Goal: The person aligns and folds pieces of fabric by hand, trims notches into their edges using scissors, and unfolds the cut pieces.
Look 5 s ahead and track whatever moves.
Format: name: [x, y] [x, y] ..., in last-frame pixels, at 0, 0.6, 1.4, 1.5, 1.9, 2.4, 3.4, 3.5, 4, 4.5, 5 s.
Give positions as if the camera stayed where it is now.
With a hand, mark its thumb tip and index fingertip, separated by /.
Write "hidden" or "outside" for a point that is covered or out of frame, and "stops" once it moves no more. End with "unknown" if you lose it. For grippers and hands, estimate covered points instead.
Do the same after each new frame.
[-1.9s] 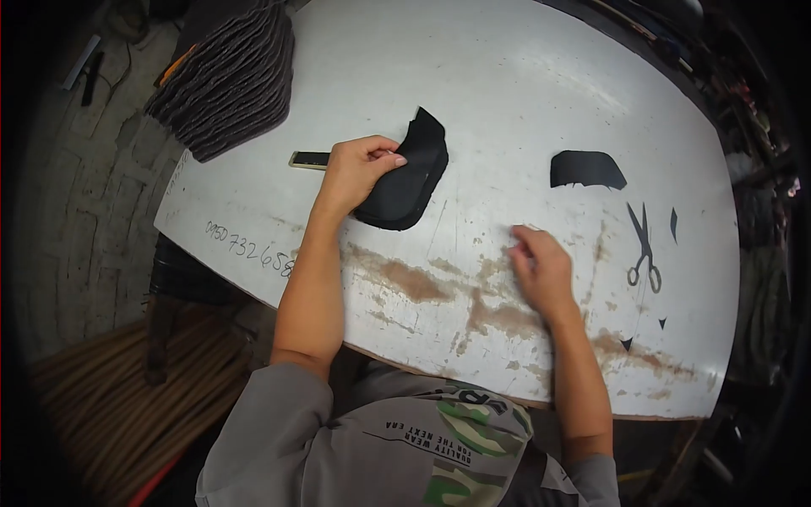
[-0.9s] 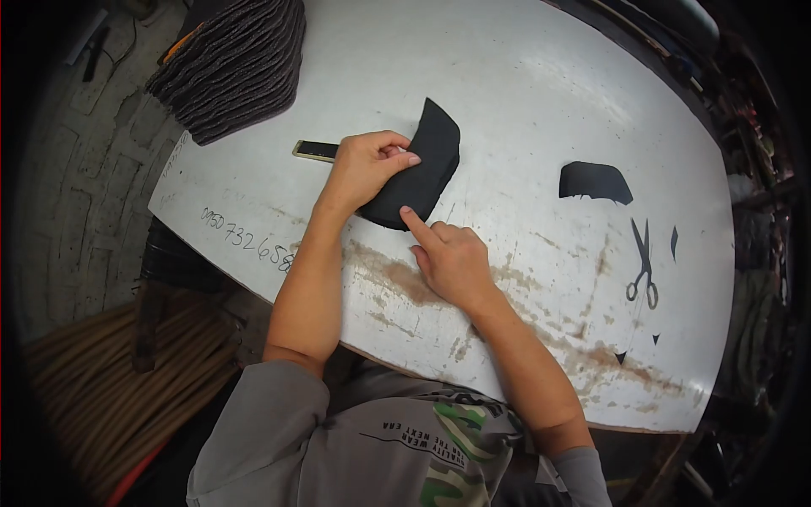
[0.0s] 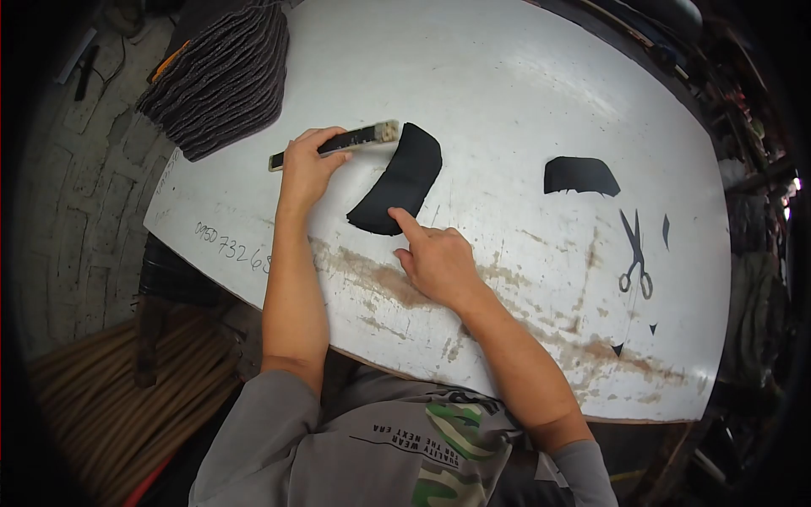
stack of curved black fabric pieces: [403, 181] [403, 181] [426, 174] [429, 175] [432, 177] [415, 184] [416, 188] [420, 185] [420, 189] [426, 163] [419, 161]
long flat black metal bar: [337, 143] [342, 155] [318, 157] stops
left hand: [350, 155]/[345, 137] [347, 167]/[350, 146] [426, 202]/[404, 131] [424, 204]/[405, 128] [431, 210]/[410, 126] [386, 244]/[380, 158] [392, 175]/[378, 162] [401, 162]/[397, 165] [406, 200]/[404, 169] [417, 179]/[412, 149] [377, 153]/[366, 120]
right hand: [403, 255]/[397, 212] [403, 255]/[397, 213] [470, 221]/[472, 207] [473, 219]/[474, 206] [473, 220]/[471, 207] [437, 168]/[462, 146] [446, 188]/[480, 169] [416, 211]/[461, 182] [433, 224]/[455, 195] [428, 198]/[445, 167] [450, 198]/[477, 163]

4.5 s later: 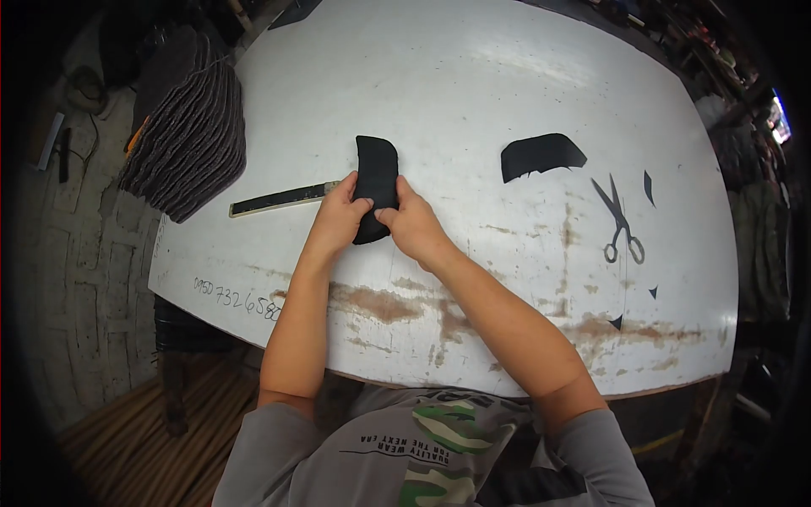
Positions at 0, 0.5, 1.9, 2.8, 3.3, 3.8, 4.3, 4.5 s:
long flat black metal bar: [285, 198] [285, 198] [312, 193] [307, 186] stops
stack of notched black fabric pieces: [541, 153] [541, 153] [541, 153] [541, 153] [530, 173] [518, 212] stops
left hand: [368, 202]/[362, 173] [329, 186]/[314, 157] [344, 188]/[343, 172] [334, 180]/[329, 155] [509, 218]/[500, 169] [506, 232]/[518, 199] [502, 228]/[510, 198] [503, 223]/[509, 200]
right hand: [383, 217]/[397, 182] [401, 213]/[421, 172] [382, 227]/[371, 193] [417, 213]/[425, 166] [517, 190]/[537, 163] [527, 227]/[539, 211] [526, 237]/[539, 215] [527, 231]/[538, 216]

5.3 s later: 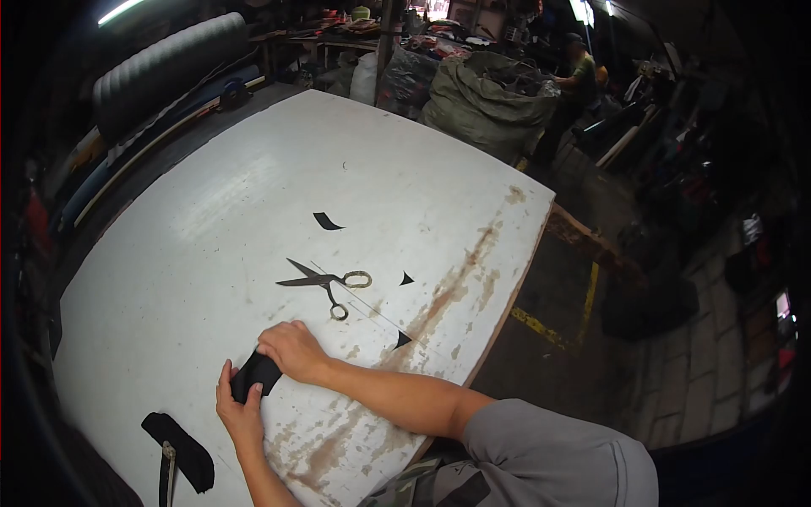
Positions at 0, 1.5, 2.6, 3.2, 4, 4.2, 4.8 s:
stack of notched black fabric pieces: [256, 375] [241, 369] [244, 372] [244, 371] [242, 370] [242, 369] [252, 369]
left hand: [256, 389]/[230, 364] [250, 378]/[248, 368] [269, 385]/[255, 366] [274, 386]/[259, 372] [272, 384]/[257, 370] stops
right hand: [264, 349]/[267, 346] [270, 376]/[257, 374] [264, 365]/[261, 356] stops

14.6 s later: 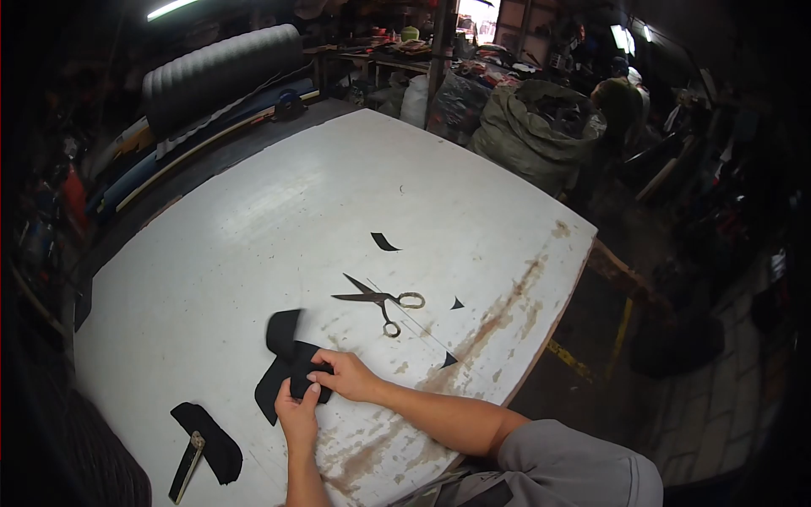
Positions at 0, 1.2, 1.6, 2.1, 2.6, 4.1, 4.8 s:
left hand: [315, 385]/[309, 376] [314, 387]/[305, 373] [312, 385]/[298, 367] [311, 382]/[291, 362] [310, 381]/[294, 362] [293, 383]/[281, 370] [303, 383]/[291, 370]
right hand: [312, 375]/[314, 368] [313, 375]/[313, 368] [312, 377]/[313, 370] [313, 376]/[315, 370] [312, 377]/[314, 370] [323, 349]/[324, 346] [316, 369]/[317, 331]

